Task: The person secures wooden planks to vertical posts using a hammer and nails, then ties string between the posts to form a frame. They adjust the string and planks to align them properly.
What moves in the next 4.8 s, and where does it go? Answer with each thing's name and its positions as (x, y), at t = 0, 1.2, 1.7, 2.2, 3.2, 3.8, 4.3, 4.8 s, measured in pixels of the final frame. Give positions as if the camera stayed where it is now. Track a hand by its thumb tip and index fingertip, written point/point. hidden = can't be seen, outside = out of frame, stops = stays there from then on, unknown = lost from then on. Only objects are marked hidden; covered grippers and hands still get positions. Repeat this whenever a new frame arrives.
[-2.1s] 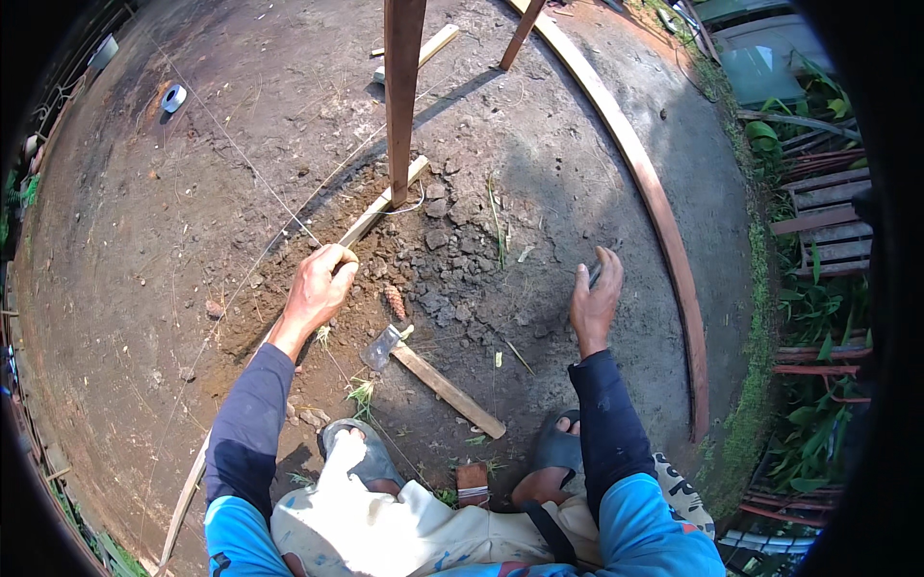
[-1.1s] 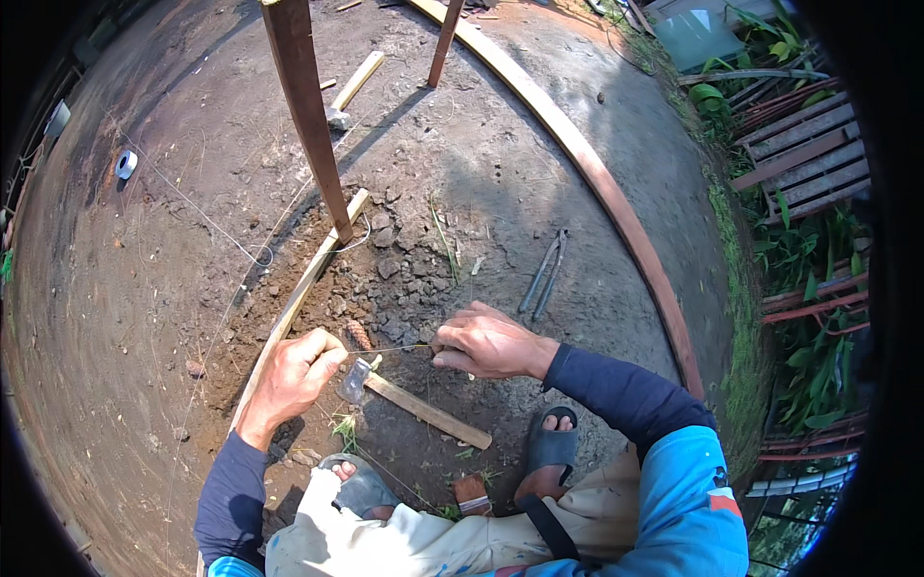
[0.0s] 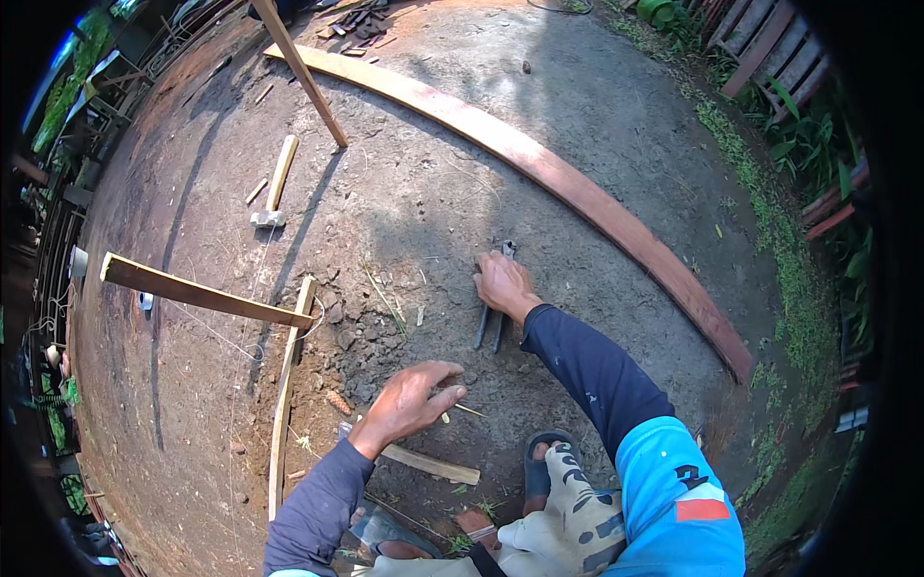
dark metal pincers: (497, 293) (497, 296) (500, 287) (490, 309) (461, 390) (463, 409) (469, 416) (462, 413)
thin greenish piece of string: hidden hidden hidden hidden (415, 374) (418, 386) (424, 395) (433, 402)
left hand: (459, 393)/(456, 371) (401, 326)/(399, 316) (384, 351)/(385, 340) (367, 365)/(375, 353) (393, 382)/(400, 372) (395, 389)/(394, 379) (400, 392)/(399, 384) (407, 397)/(400, 389)
right hand: (479, 277)/(485, 270) (492, 289)/(506, 273) (492, 305)/(504, 258) (506, 343)/(503, 301) (470, 414)/(458, 415) (469, 428)/(468, 437) (469, 426)/(474, 440) (460, 431)/(474, 438)

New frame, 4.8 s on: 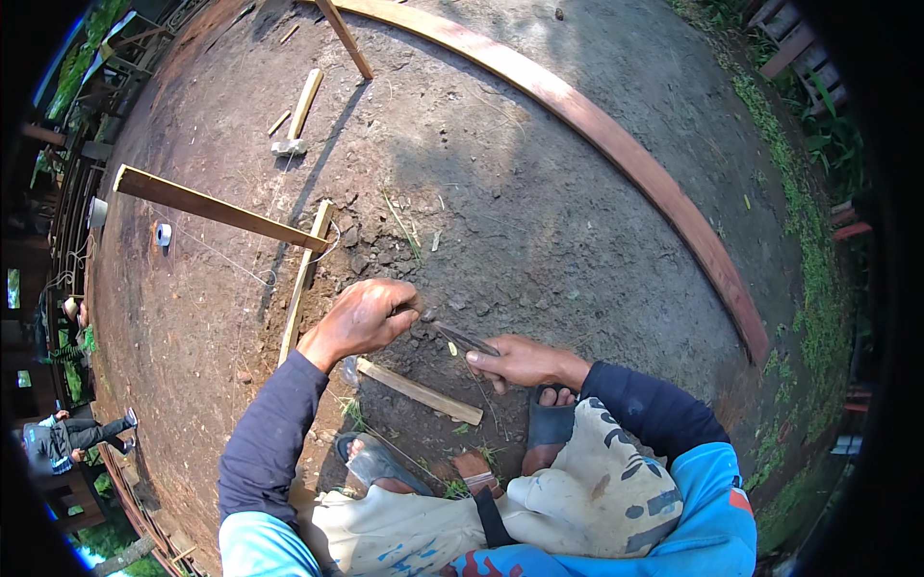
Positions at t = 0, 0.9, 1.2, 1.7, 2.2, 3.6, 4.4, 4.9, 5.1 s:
dark metal pincers: (471, 343) (476, 322) (484, 326) (497, 286) (520, 277) (512, 286) stops
thin greenish piece of string: (440, 326) (463, 326) (478, 341) (487, 300) (466, 300) (493, 304) (475, 311) (379, 374) (341, 386)
left hand: (413, 319)/(407, 310) (426, 303)/(418, 302) (440, 300)/(436, 303) (482, 293)/(475, 292) (464, 298)/(461, 298) (495, 312)/(494, 317) (475, 312)/(468, 323) (379, 366)/(380, 380) (346, 392)/(352, 407)
right hand: (466, 362)/(481, 374) (481, 338)/(503, 328) (493, 345)/(514, 335) (499, 309)/(520, 307) (518, 289)/(519, 273) (493, 287)/(489, 286) (481, 302)/(487, 307) (396, 382)/(406, 356) (354, 402)/(350, 384)

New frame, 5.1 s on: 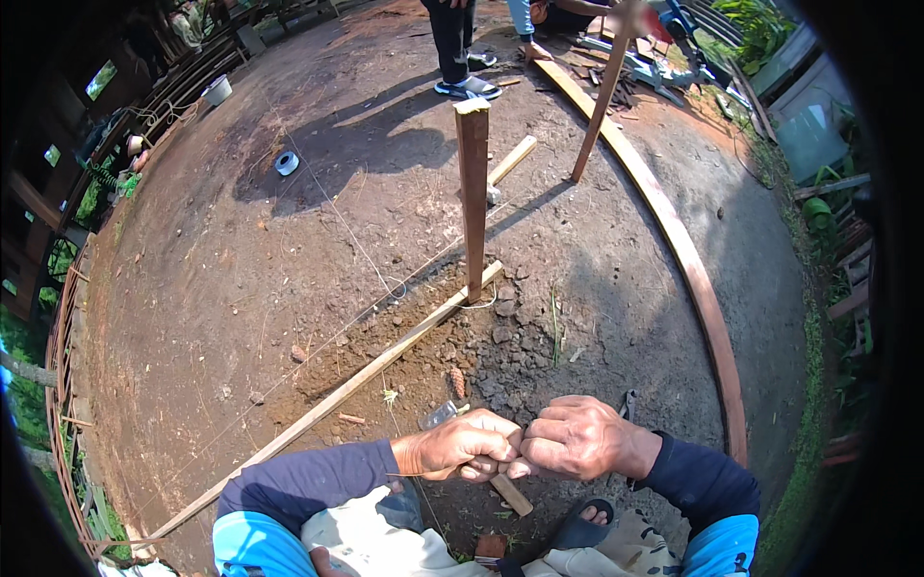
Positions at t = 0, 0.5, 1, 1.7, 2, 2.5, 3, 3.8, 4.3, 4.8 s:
long white string: (342, 221) (342, 221) (342, 221) (342, 218) (347, 232) (331, 224) (330, 224) (309, 247) (295, 256) (292, 236)
thin greenish piece of string: (515, 447) (421, 416) (383, 431) (382, 425) (383, 421) (386, 418) (391, 429) (387, 396) (390, 406) (393, 411)
left hand: (511, 453)/(510, 468) (422, 426)/(430, 433) (373, 398)/(378, 397) (371, 393)/(375, 391) (364, 386)/(368, 386) (366, 368)/(370, 368) (377, 375)/(383, 376) (363, 348)/(369, 349) (359, 359)/(362, 357) (371, 370)/(372, 369)
right hand: (529, 466)/(536, 450) (425, 427)/(453, 423) (417, 299)/(420, 295) (410, 288)/(416, 286) (419, 320)/(419, 324) (419, 321)/(420, 322) (413, 304)/(409, 301) (384, 340)/(390, 339) (373, 359)/(379, 356) (363, 359)/(369, 360)

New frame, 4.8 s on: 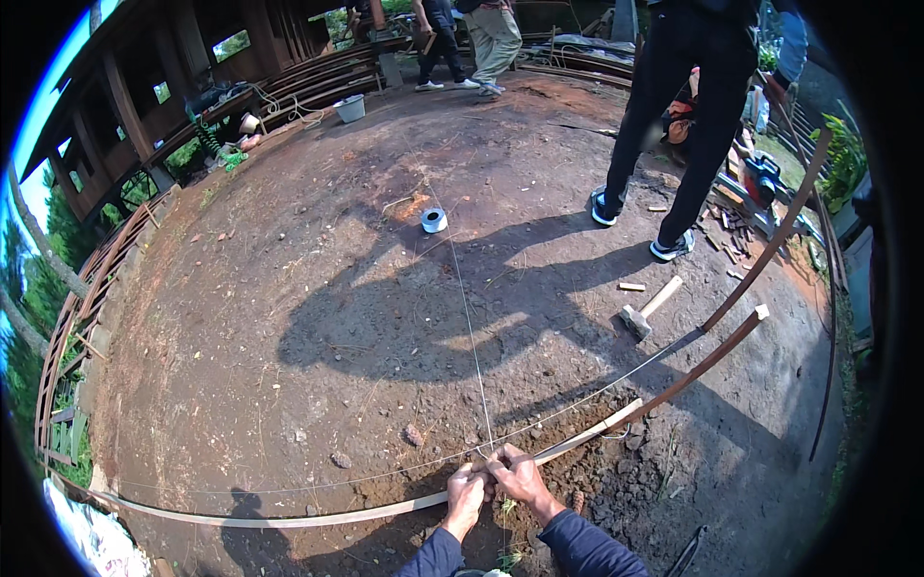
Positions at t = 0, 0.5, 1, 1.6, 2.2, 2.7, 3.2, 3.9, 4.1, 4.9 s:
long white string: (468, 320) (475, 318) (478, 327) (487, 344) stops
right hand: (491, 462)/(494, 463) (495, 466)/(496, 463) (507, 463)/(504, 464) (509, 466)/(511, 458) (508, 469)/(510, 465) stops

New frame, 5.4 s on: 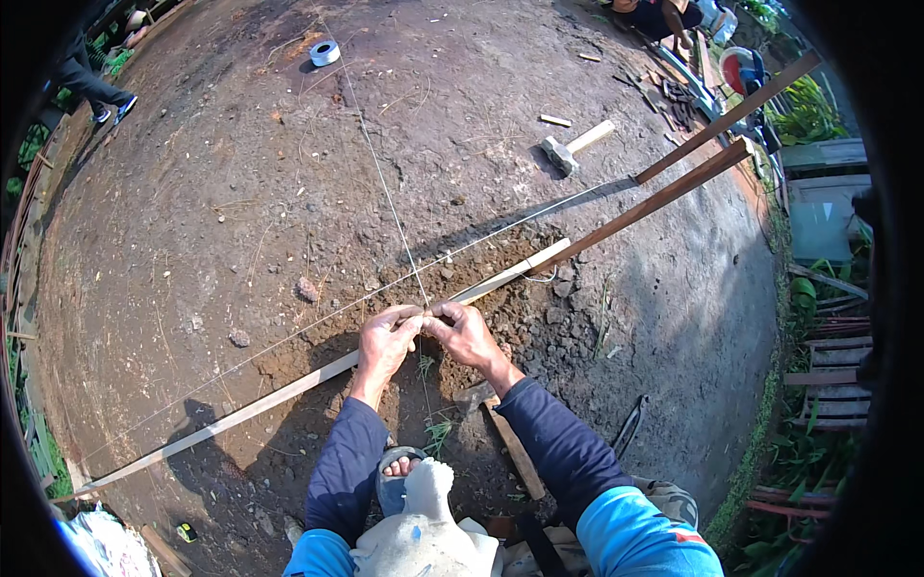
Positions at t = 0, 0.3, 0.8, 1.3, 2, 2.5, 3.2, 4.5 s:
long white string: (380, 170) (381, 169) (376, 171) (376, 171) (345, 166) (351, 161) (360, 161) (362, 162)
left hand: (420, 317)/(419, 311) (419, 313)/(417, 312) (413, 305)/(411, 308) (420, 307)/(425, 311) (365, 319)/(366, 314) (364, 296)/(361, 291) (376, 300)/(374, 299) (386, 302)/(384, 295)
right hand: (424, 323)/(425, 318) (428, 317)/(427, 310) (423, 317)/(419, 313) (433, 323)/(430, 312) (379, 321)/(377, 314) (373, 292)/(372, 291) (385, 293)/(388, 297) (394, 294)/(395, 300)

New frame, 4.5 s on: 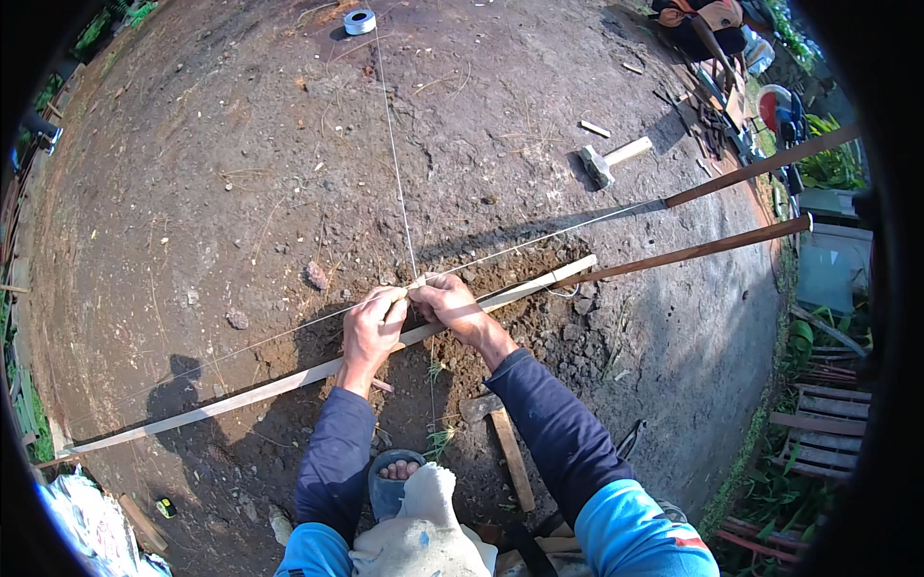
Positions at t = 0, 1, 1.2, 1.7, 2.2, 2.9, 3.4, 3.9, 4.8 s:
long white string: (393, 144) (399, 148) (401, 149) (404, 144) (397, 125) (396, 137) (396, 135) (396, 139) (420, 158)
thin greenish piece of string: (433, 378) (434, 380) (432, 381) (434, 380) (434, 383) (434, 375) (434, 376) (434, 377) (464, 387)
left hand: (402, 300)/(400, 292) (409, 319)/(410, 321) (413, 319)/(409, 321) (426, 308)/(433, 328) (422, 305)/(422, 301) (416, 292)/(414, 286) (420, 297)/(419, 295) (425, 303)/(427, 292) (467, 351)/(464, 347)
right hand: (411, 292)/(410, 297) (424, 318)/(420, 308) (426, 321)/(423, 311) (438, 336)/(437, 330) (432, 310)/(431, 307) (423, 285)/(423, 286) (429, 296)/(430, 302) (432, 295)/(430, 301) (469, 332)/(460, 330)

